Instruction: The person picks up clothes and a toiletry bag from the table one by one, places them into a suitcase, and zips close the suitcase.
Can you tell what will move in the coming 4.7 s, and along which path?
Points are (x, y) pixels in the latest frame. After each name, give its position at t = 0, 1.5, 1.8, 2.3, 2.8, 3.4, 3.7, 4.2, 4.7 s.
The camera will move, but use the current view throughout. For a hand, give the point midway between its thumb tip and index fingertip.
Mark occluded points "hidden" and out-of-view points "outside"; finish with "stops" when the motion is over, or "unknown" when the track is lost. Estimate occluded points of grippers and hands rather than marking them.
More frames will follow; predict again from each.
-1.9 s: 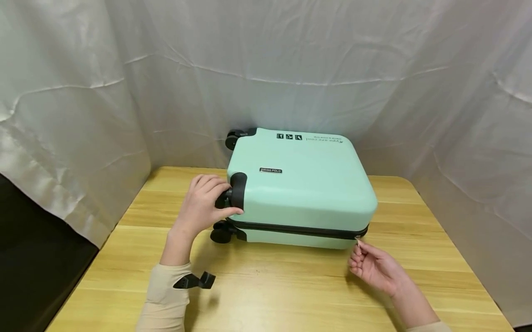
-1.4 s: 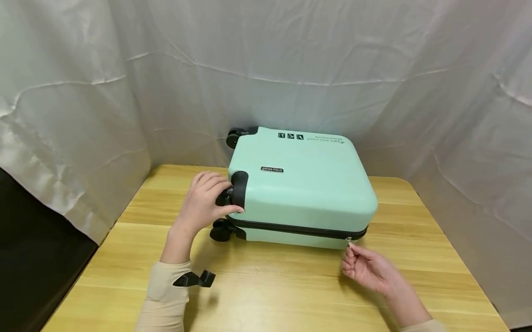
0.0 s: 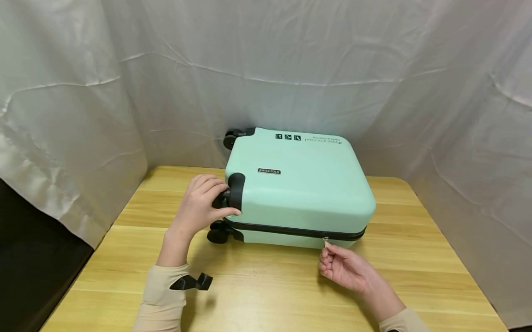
right hand: (327, 245) (315, 246) (295, 244) (289, 244) (286, 244) stops

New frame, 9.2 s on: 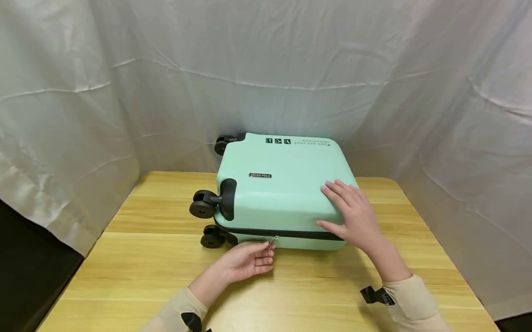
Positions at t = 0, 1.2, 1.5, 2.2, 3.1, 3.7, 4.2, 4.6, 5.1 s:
left hand: (273, 246) (274, 245) (263, 245) (245, 243) (221, 242) (221, 241) (222, 242) (220, 240) (217, 239)
right hand: (321, 205) (323, 204) (322, 204) (322, 204) (322, 204) (320, 204) (300, 202) (294, 202) (295, 202)

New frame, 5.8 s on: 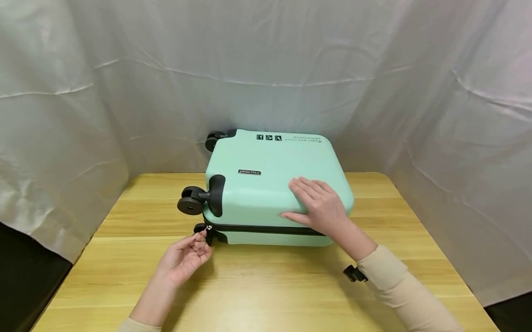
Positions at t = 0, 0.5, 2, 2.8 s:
left hand: (202, 234) (205, 235) (173, 203) (201, 157)
right hand: (286, 200) (287, 200) (309, 202) (340, 211)

